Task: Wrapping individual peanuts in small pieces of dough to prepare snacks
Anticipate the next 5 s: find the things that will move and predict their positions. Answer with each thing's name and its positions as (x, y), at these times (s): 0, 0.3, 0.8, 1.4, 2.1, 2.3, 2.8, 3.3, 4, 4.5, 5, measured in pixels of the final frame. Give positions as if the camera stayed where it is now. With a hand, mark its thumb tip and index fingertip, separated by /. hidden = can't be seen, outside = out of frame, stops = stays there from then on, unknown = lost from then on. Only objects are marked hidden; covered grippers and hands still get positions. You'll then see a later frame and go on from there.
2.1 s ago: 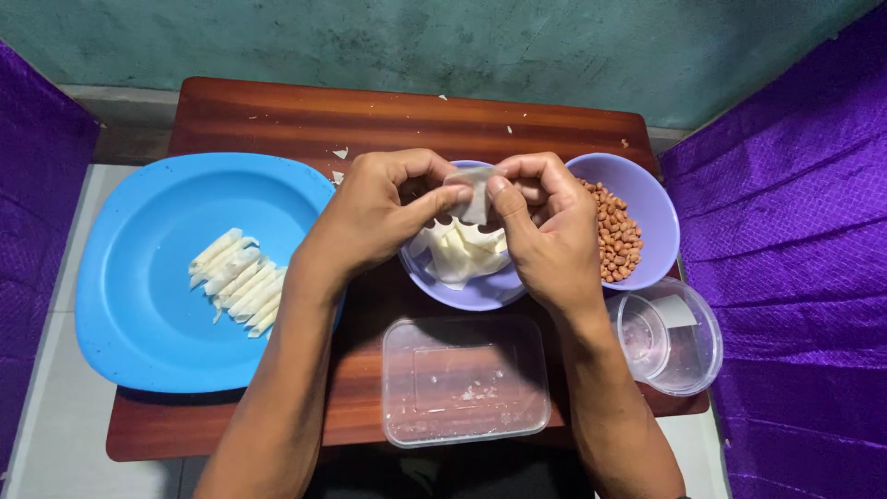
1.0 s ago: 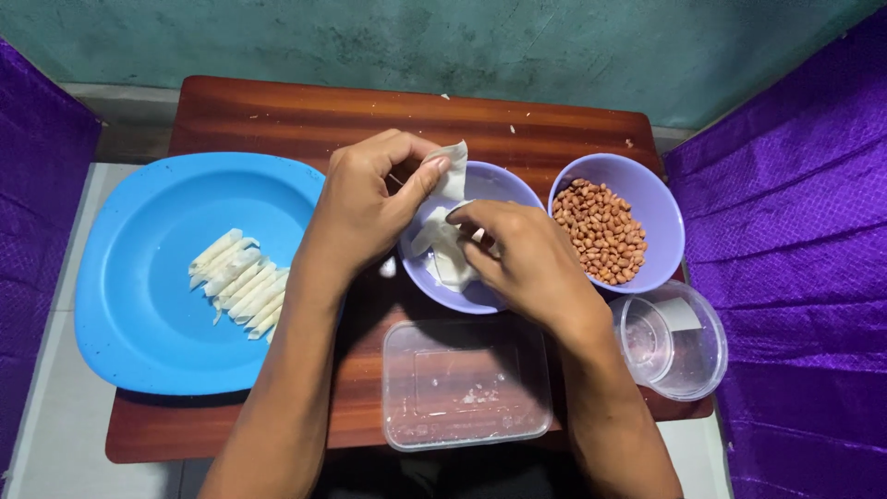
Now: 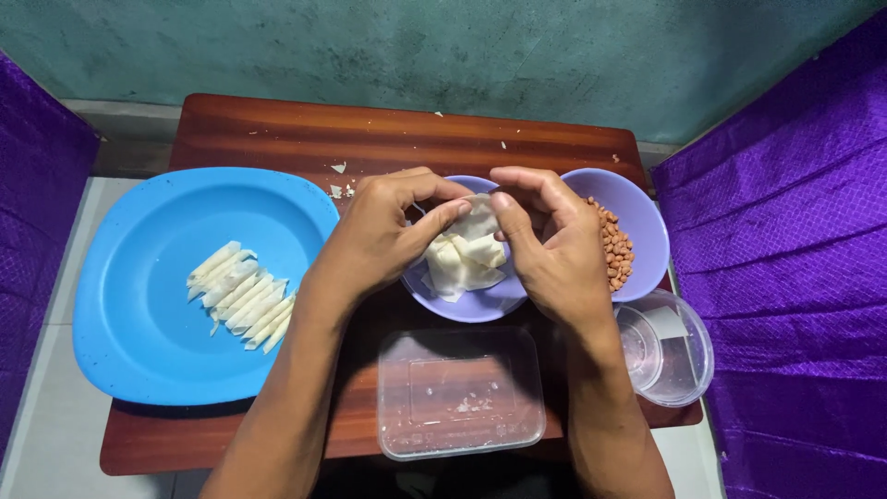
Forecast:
small square dough wrapper: (475, 216) (472, 211) (472, 212) (473, 214) (453, 239) (447, 237) (462, 228) (462, 212) (461, 214) (464, 211) (470, 211)
left hand: (469, 206)/(478, 201) (468, 204)/(473, 196) (459, 197)/(474, 170) (457, 197)/(449, 178) (453, 184)/(450, 195) (454, 184)/(454, 193) (458, 189)/(470, 181) (474, 227)/(477, 193) (461, 213)/(467, 205) (453, 195)/(463, 198) (452, 211)/(466, 203)
right hand: (496, 197)/(491, 169) (487, 208)/(490, 175) (493, 197)/(499, 166) (495, 199)/(487, 169) (468, 233)/(462, 227) (461, 236)/(458, 223) (482, 218)/(479, 197) (483, 208)/(485, 183) (481, 210)/(480, 177) (484, 205)/(487, 169) (491, 201)/(494, 161)

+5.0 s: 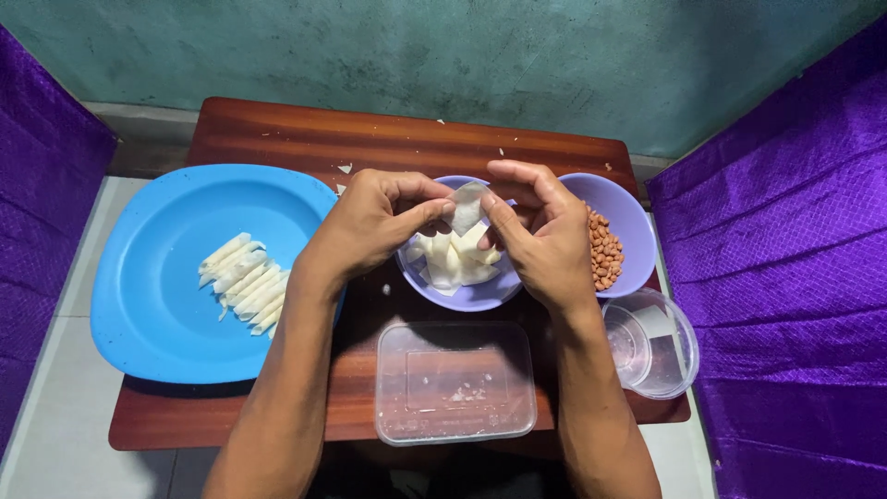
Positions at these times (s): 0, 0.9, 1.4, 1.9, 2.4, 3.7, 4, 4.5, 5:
left hand: (451, 207)/(463, 200) (456, 198)/(465, 170) (468, 204)/(467, 203) (462, 178)/(456, 199) (448, 172)/(448, 192) (460, 179)/(453, 200) (455, 167)/(452, 188) (453, 160)/(463, 159) (457, 166)/(463, 156)
right hand: (486, 198)/(490, 161) (501, 193)/(532, 133) (488, 199)/(519, 138) (457, 217)/(484, 146) (465, 216)/(490, 147) (478, 199)/(501, 148) (486, 189)/(506, 144) (498, 182)/(501, 144) (477, 197)/(505, 143)

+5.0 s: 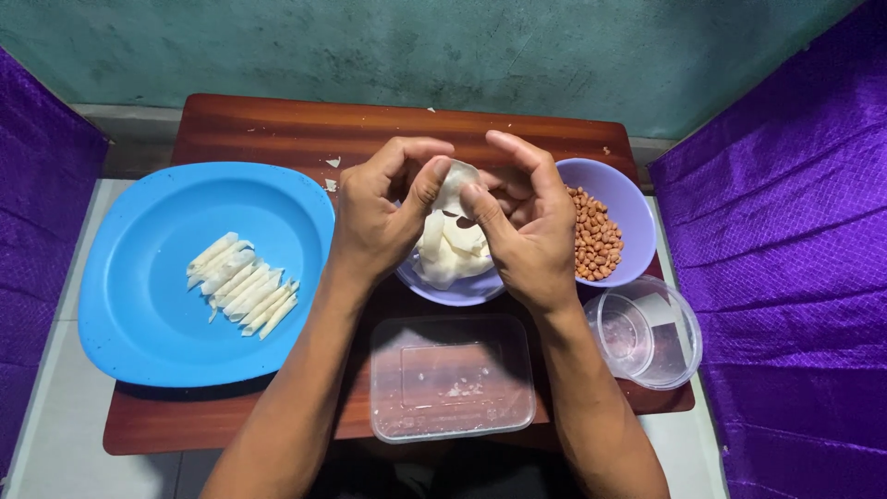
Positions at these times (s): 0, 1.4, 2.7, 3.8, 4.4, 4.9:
small square dough wrapper: (455, 187) (452, 195) (448, 193) (455, 187) (453, 192) (489, 240)
left hand: (443, 157)/(450, 146) (455, 181)/(454, 177) (438, 166)/(440, 167) (446, 173)/(442, 197) (435, 160)/(421, 206) (414, 156)/(438, 180)
right hand: (466, 189)/(493, 131) (467, 190)/(499, 131) (458, 199)/(488, 131) (476, 184)/(501, 131) (481, 182)/(497, 136) (514, 212)/(518, 172)

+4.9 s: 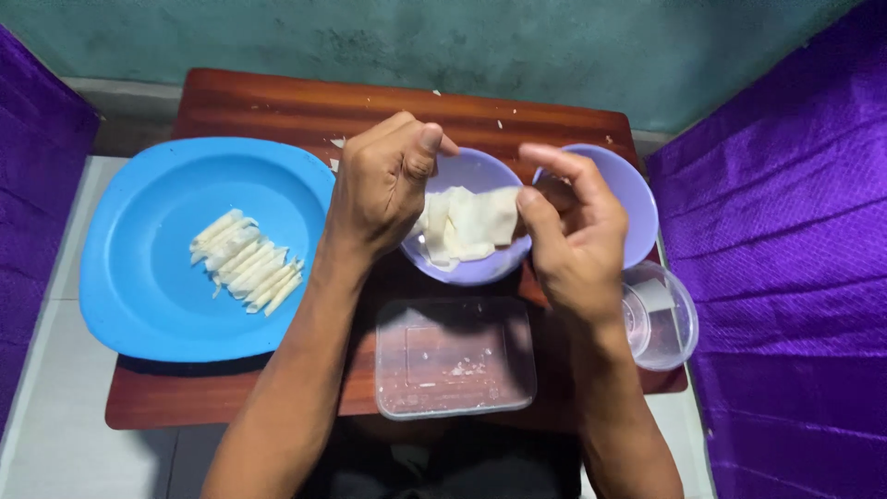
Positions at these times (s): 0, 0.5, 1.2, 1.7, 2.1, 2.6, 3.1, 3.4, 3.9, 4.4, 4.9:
small square dough wrapper: (500, 216) (447, 353) (457, 346) (453, 342) (453, 348) stops
left hand: (434, 126)/(453, 153) (473, 201)/(490, 205) (450, 355)/(445, 325) (449, 346)/(440, 312) (439, 335)/(435, 312) (432, 336)/(432, 322) (438, 347)/(435, 338) (437, 342)/(437, 333) (436, 337)/(441, 324) (398, 325)/(381, 346) (429, 334)/(431, 337)
right hand: (526, 189)/(531, 148) (524, 342)/(517, 321) (479, 337)/(475, 328) (478, 352)/(466, 346) (487, 374)/(466, 359) (463, 389)/(460, 379) (477, 390)/(470, 377) (484, 377)/(476, 365) (493, 372)/(488, 355) (500, 352)/(514, 362) (511, 340)/(508, 347)

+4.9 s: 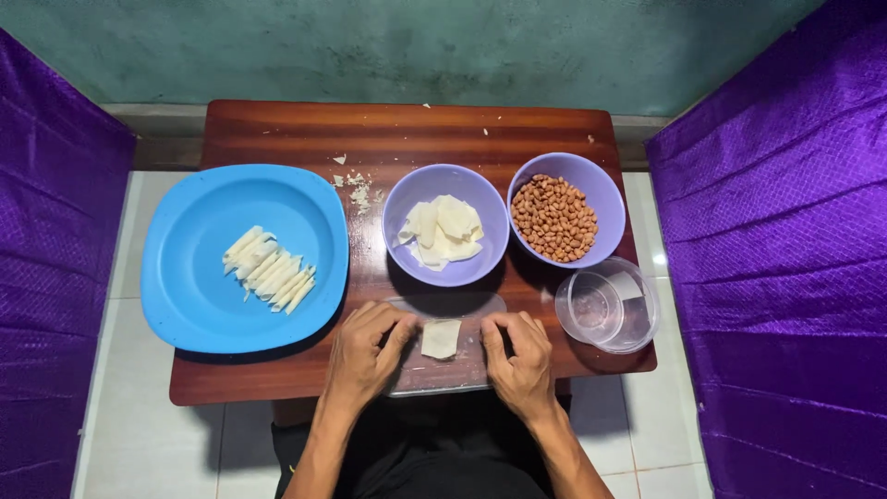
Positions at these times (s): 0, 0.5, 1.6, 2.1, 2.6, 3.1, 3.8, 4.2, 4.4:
left hand: (414, 320)/(418, 323) (416, 321)/(415, 326) (415, 322)/(411, 331) (421, 320)/(417, 330) (421, 316)/(418, 329) (428, 330)/(428, 328) (443, 349)/(437, 351) (444, 347)/(437, 337) (443, 349)/(436, 337)
right hand: (487, 324)/(486, 329) (475, 324)/(480, 330) (474, 324)/(478, 330) (473, 324)/(475, 330) (466, 310)/(470, 315) (485, 323)/(480, 321) (459, 354)/(456, 351) (447, 357)/(451, 351) (447, 356)/(452, 351)

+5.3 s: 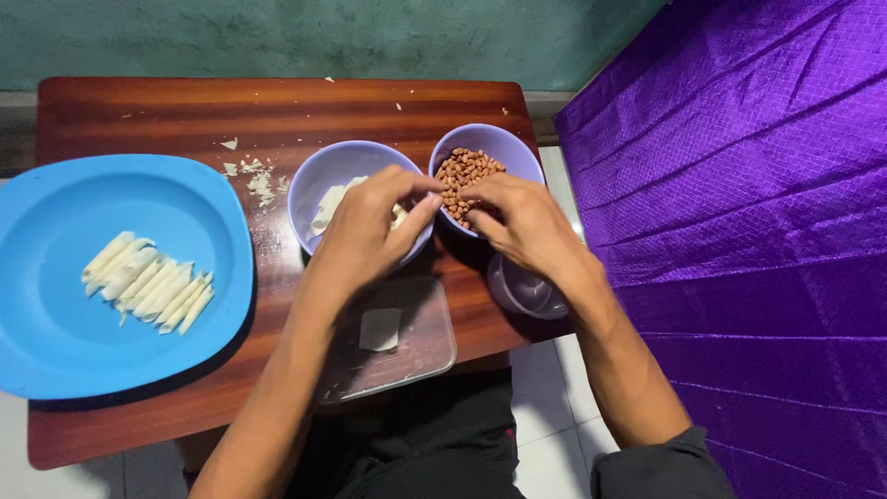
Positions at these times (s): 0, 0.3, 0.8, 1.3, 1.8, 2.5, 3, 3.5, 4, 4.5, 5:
left hand: (436, 206)/(442, 190) (472, 176)/(476, 168) (469, 170)/(475, 163) (453, 165)/(471, 162) (467, 183)/(479, 169) (416, 212)/(419, 205) (470, 184)/(474, 181) (474, 177)/(481, 171) (473, 178)/(482, 173) (472, 178)/(481, 172) (459, 213)/(466, 204)
right hand: (470, 211)/(457, 195) (461, 213)/(446, 183) (482, 176)/(471, 158) (484, 189)/(474, 184) (486, 200)/(473, 182) (503, 195)/(492, 179) (482, 187)/(474, 183) (478, 197)/(472, 195) (505, 174)/(495, 170) (493, 188)/(481, 186) (475, 285)/(464, 278)

